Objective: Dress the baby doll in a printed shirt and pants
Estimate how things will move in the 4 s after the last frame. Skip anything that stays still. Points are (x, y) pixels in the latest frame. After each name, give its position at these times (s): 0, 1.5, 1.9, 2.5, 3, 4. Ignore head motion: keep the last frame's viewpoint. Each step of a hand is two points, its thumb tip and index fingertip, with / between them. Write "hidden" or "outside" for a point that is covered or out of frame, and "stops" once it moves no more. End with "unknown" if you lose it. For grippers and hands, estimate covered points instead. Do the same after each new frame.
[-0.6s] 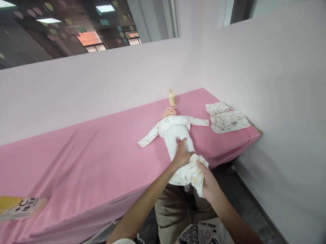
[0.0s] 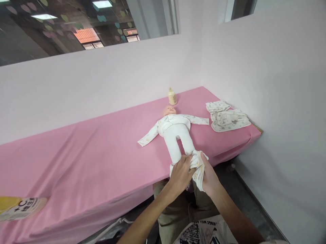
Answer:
white printed baby pants: (195, 167) (191, 167) (191, 165) (189, 164) (189, 163) (185, 163)
left hand: (194, 169)/(196, 159) (196, 162)/(194, 157) (193, 156)/(194, 152) (188, 152)/(188, 149) (185, 152)/(186, 150) (173, 167)/(173, 165)

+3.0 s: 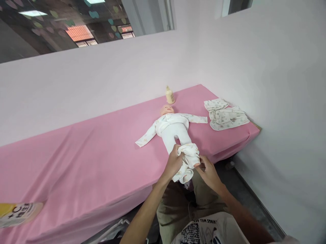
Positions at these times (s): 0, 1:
left hand: (183, 152)/(184, 150) (172, 167)/(172, 165)
right hand: (196, 164)/(196, 156) (193, 148)/(190, 148)

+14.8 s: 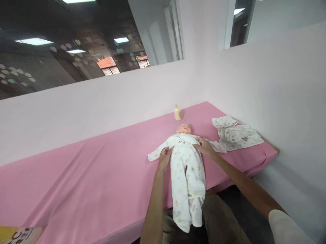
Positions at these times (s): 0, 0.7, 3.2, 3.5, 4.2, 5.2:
white printed baby shirt: (183, 140) (185, 148) (177, 144) stops
left hand: (173, 146)/(172, 149) (169, 166)/(168, 163) (168, 146)/(171, 147) (164, 138)/(166, 138) (172, 135)/(173, 135) (176, 139)/(177, 139)
right hand: (194, 144)/(193, 140) (203, 159)/(201, 159) unknown

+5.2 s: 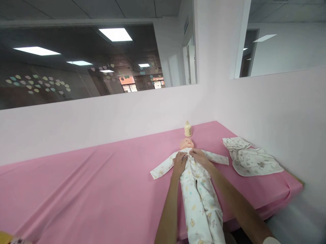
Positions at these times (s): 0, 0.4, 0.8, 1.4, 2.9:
white printed baby shirt: (190, 162) (190, 161) (190, 155) (189, 156) (191, 154)
left hand: (187, 156)/(189, 155) (184, 155)/(185, 156) (186, 159)/(185, 155) (187, 165)/(189, 163) (159, 163)/(161, 165)
right hand: (190, 152)/(191, 156) (196, 152)/(196, 155) (189, 162)/(190, 162) (191, 160)/(189, 161) (220, 150)/(221, 154)

